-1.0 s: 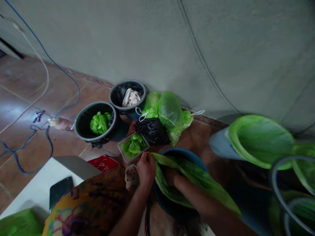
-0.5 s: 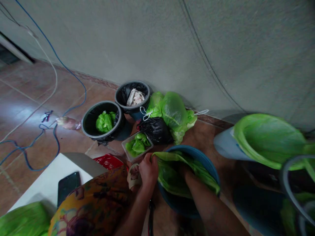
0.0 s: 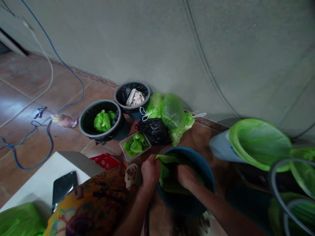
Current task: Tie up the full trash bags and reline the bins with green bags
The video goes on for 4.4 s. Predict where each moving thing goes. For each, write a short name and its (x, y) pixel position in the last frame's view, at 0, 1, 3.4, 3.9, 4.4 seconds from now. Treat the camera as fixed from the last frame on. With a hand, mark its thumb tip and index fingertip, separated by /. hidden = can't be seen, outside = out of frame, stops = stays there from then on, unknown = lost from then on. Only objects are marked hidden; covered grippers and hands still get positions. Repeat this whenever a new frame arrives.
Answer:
green bin liner bag: (173, 173) (188, 181) (182, 169) (182, 168) (184, 170)
left hand: (157, 159)/(158, 160) (173, 171)/(178, 159) unknown
right hand: (177, 169)/(176, 169) (207, 170)/(205, 167) (204, 160)/(201, 158) (207, 157)/(206, 156) (211, 164)/(209, 163)

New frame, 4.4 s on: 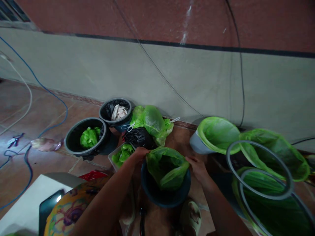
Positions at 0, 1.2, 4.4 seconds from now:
green bin liner bag: (167, 168) (165, 168) (168, 176)
left hand: (150, 152)/(150, 155) (164, 195)/(168, 184) (155, 159)/(147, 148)
right hand: (186, 158)/(186, 158) (182, 192)/(176, 190) (164, 165)/(164, 163)

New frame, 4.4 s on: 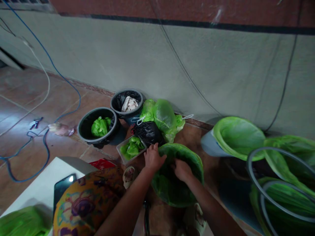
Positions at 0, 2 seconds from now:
left hand: (164, 155)/(157, 143) (155, 143)/(155, 142)
right hand: (174, 163)/(173, 160) (169, 164)/(167, 163)

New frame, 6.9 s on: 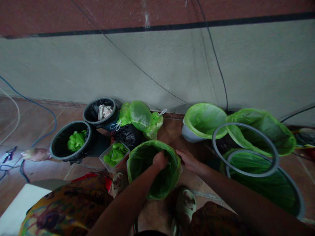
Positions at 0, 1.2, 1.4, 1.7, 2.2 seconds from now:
green bin liner bag: (154, 169) (151, 176) (150, 178) (147, 179) (147, 179)
grey plastic bin rim ring: (245, 149) (237, 148) (236, 148) (205, 157) (149, 174)
left hand: (167, 158)/(166, 155) (130, 162)/(132, 162) (122, 164)/(125, 164) (116, 160)/(122, 162) unknown

